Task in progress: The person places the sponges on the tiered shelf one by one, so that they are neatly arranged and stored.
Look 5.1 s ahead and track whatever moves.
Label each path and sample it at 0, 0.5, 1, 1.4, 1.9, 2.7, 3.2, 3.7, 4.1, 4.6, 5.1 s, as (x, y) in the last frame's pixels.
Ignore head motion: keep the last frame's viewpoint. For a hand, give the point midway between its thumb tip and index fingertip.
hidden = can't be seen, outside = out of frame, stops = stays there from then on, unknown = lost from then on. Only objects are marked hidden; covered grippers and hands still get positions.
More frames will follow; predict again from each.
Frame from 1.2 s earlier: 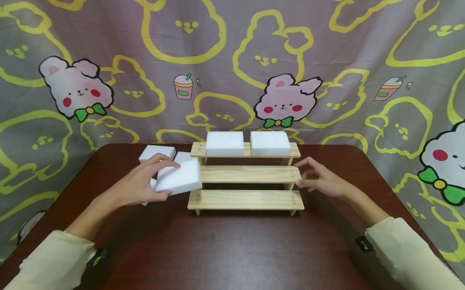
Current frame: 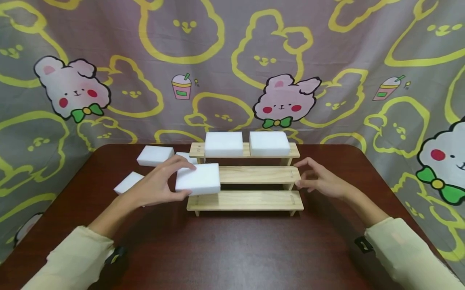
white rectangular sponge: (198, 179) (211, 180) (217, 179) (228, 181) (233, 180) (245, 179) (254, 178) (261, 179) (266, 178) stops
left hand: (192, 182) (202, 181) (206, 178) (216, 180) (223, 180) (233, 182) (241, 181) (250, 181) (255, 181) stops

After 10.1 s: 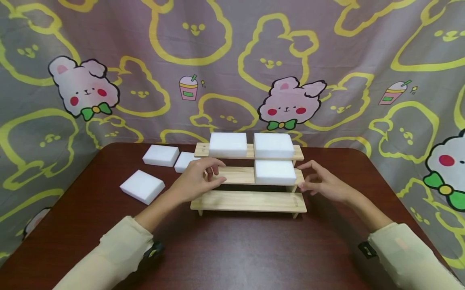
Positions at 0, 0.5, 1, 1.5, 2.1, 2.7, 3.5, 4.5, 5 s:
white rectangular sponge: (142, 187) (142, 187) (142, 187) (142, 187) (145, 186) (146, 185) (148, 186) (154, 184) (158, 180)
left hand: (225, 174) (194, 165) (169, 167) (154, 170) (140, 179) (140, 179) (138, 188) (143, 187) (146, 181)

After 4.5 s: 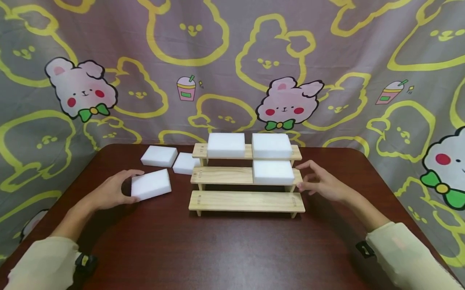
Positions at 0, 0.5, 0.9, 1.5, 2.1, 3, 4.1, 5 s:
white rectangular sponge: (151, 184) (155, 181) (158, 177) (160, 174) (163, 172) (176, 174) (196, 174) (207, 174)
left hand: (141, 187) (144, 182) (145, 179) (146, 176) (149, 174) (163, 176) (183, 177) (194, 178)

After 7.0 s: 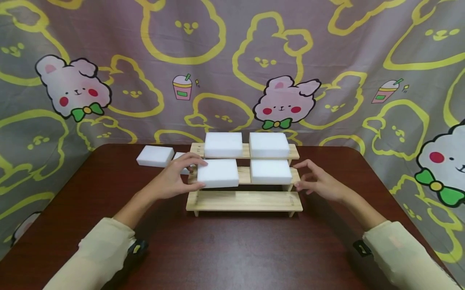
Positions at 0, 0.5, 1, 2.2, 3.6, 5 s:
white rectangular sponge: (182, 160) (182, 160) (182, 160) (182, 160) (182, 160) (180, 170)
left hand: (205, 176) (205, 180) (204, 180) (206, 176) (190, 170) (176, 172)

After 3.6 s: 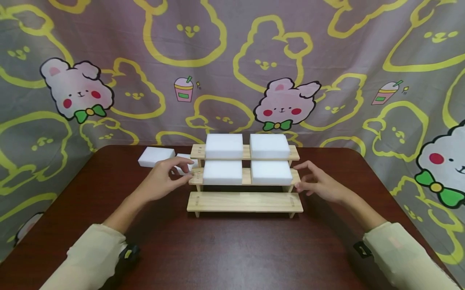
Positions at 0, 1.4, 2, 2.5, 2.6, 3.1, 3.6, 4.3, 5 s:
white rectangular sponge: (185, 164) (182, 170) (179, 174) (176, 177) (176, 177) (173, 176) (170, 172) stops
left hand: (192, 171) (177, 172) (176, 179) (172, 178) (171, 179) (167, 179) (165, 175) (159, 174) (160, 173)

